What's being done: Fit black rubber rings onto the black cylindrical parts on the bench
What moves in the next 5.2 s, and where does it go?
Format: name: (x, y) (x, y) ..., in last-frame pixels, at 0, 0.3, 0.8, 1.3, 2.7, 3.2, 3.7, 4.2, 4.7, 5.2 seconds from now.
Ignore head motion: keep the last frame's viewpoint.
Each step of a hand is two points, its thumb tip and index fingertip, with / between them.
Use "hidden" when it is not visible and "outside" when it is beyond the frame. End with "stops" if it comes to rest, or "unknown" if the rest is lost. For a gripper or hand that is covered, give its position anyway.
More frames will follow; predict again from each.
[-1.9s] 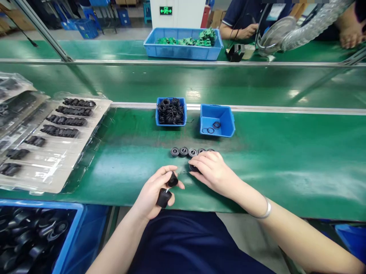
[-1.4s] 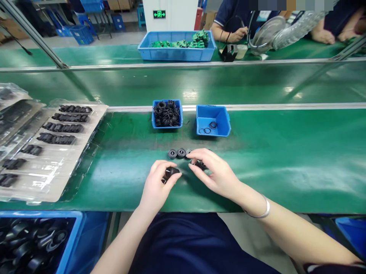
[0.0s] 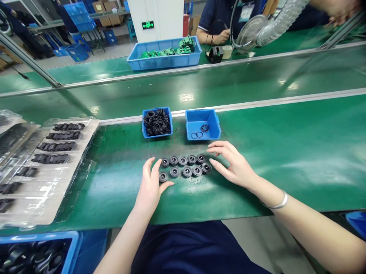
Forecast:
bunch of black rubber rings: (201, 131) (201, 131) (201, 131) (201, 131) hidden (199, 133) (200, 128) (201, 122) (199, 127) (205, 121)
black cylindrical part: (174, 161) (174, 161) (177, 166) (179, 173) stops
black cylindrical part: (183, 161) (183, 161) (187, 168) stops
black cylindrical part: (192, 160) (193, 159) (195, 163) (197, 167) stops
black cylindrical part: (201, 158) (202, 159) (205, 163) (207, 168) stops
black cylindrical part: (174, 173) (175, 172) (179, 180) (177, 183) stops
black cylindrical part: (187, 172) (187, 172) (189, 178) (190, 181) stops
black cylindrical part: (206, 168) (208, 168) (206, 177) (210, 178) stops
left hand: (170, 180)/(162, 159) (179, 183)/(176, 152) (188, 184)/(185, 164) (193, 151)/(198, 132) (205, 131)/(203, 126) (200, 132)/(197, 128) (203, 135)/(201, 130) (196, 125)/(199, 127) (196, 131)/(196, 130) (202, 122)/(201, 121)
right hand: (212, 163)/(208, 152) (203, 185)/(193, 150) (195, 187)/(186, 164) (225, 126)/(224, 117) (214, 132)/(213, 125) (214, 131)/(212, 126) (214, 132)/(213, 126) (214, 131)/(213, 126) (214, 131)/(212, 126) (220, 139)/(216, 124)

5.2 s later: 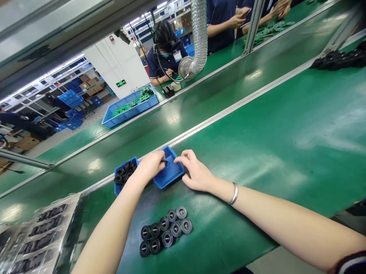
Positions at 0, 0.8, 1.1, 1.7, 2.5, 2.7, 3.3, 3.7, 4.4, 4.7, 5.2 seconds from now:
small blue plastic bin: (168, 168) (160, 132) (158, 134) (163, 168) stops
bunch of black rubber rings: (165, 162) (125, 223) (123, 225) (124, 231) (128, 239) (126, 245) (141, 264) hidden hidden hidden hidden
black cylindrical part: (146, 232) (146, 232) (146, 232) (146, 232) (146, 232) (146, 232) (147, 231) (146, 226) (145, 227) (144, 227) (146, 225)
left hand: (165, 162)/(165, 161) (124, 218)/(129, 216) (124, 219)/(130, 217) (125, 226)/(130, 222) (124, 241)/(130, 232) (124, 245)/(129, 240) (139, 263)/(143, 253) (141, 260)/(147, 247) (140, 260)/(148, 247) (137, 262)/(146, 250) (140, 260)/(150, 248)
right hand: (186, 174)/(175, 162) (162, 125)/(160, 128) (166, 143)/(169, 144) (151, 221)/(150, 218) (135, 228)/(142, 230) (140, 229)/(145, 232) (144, 227)/(147, 230) (136, 226)/(140, 225) (134, 225)/(137, 225) stops

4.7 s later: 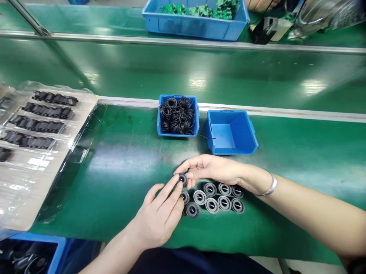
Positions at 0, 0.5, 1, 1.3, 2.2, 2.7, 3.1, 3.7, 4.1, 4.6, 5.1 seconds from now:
right hand: (186, 177)/(177, 175) (179, 173)/(175, 177) (180, 171)/(176, 175) (180, 170)/(175, 174) (178, 172)/(176, 175) (181, 173)/(175, 173) (184, 178)/(175, 172) (178, 170)/(175, 174) (172, 171)/(176, 172) (175, 165)/(177, 171) (188, 181)/(176, 170)

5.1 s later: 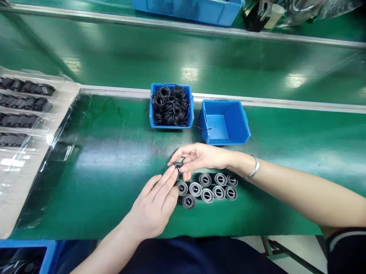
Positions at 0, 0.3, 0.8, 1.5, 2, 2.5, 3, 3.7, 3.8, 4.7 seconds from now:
bunch of black rubber rings: hidden hidden hidden (168, 207) (166, 200) (155, 187) (155, 196) (144, 203) (145, 209) (161, 231)
black cylindrical part: (178, 166) (178, 167) (178, 166) (168, 165) stops
black cylindrical part: (232, 180) (232, 180) (232, 180) (232, 180) (232, 179) (258, 170) stops
black cylindrical part: (182, 188) (182, 188) (182, 188) (182, 188) (182, 188) (182, 188) (171, 203) (169, 201) stops
black cylindrical part: (188, 201) (188, 201) (188, 201) (188, 201) (193, 196) (205, 189) (218, 182) stops
left hand: (168, 198)/(177, 191) (168, 197)/(177, 191) (167, 197)/(177, 191) (160, 201)/(172, 195) (160, 198)/(173, 191) (151, 188)/(158, 183) (151, 195)/(156, 188) (141, 202)/(149, 196) (142, 207)/(152, 202) (154, 229)/(165, 220)
right hand: (183, 173)/(171, 164) (181, 175)/(171, 166) (179, 167)/(171, 165) (186, 174)/(179, 162) (183, 202)/(189, 185) (203, 195)/(199, 178) (172, 206)/(169, 194) (173, 197)/(179, 203) (172, 198)/(178, 202) (172, 197)/(177, 202)

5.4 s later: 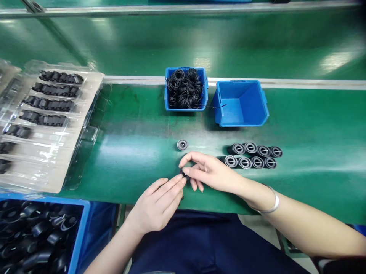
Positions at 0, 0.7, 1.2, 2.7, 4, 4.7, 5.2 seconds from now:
black cylindrical part: (185, 174) (186, 174) (185, 174) (186, 172) (187, 171) (184, 166) (180, 156)
left hand: (177, 200)/(185, 192) (177, 199)/(185, 194) (180, 202)/(188, 195) (182, 196)/(190, 192) (183, 198)/(191, 191) (180, 192)/(189, 185) (167, 183)/(180, 177)
right hand: (183, 171)/(182, 169) (180, 169)/(176, 171) (189, 173)/(179, 168) (188, 163)/(183, 160) (186, 165)/(183, 163) (196, 165)/(189, 157) (234, 175)/(233, 163)

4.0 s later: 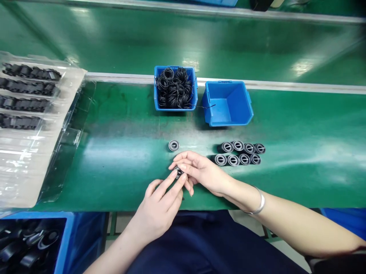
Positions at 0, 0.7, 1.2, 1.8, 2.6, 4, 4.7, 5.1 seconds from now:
bunch of black rubber rings: hidden hidden (169, 189) (168, 182) (185, 191) hidden hidden hidden
black cylindrical part: (179, 172) (176, 167) (172, 157) stops
black cylindrical part: (221, 160) (221, 160) (221, 160) (196, 172) (198, 172) (196, 170) (195, 172) (195, 174)
left hand: (176, 199)/(184, 192) (173, 193)/(182, 186) (160, 185)/(172, 178) (163, 181)/(172, 175) (182, 188)/(191, 182) (186, 196)/(195, 190) (186, 197)/(194, 192) (186, 200)/(193, 193)
right hand: (178, 166)/(175, 164) (188, 166)/(181, 158) (224, 173)/(223, 162) (202, 184)/(196, 174) (200, 188)/(203, 191) (195, 167)/(190, 167) (195, 165)/(186, 168) (201, 172)/(189, 166)

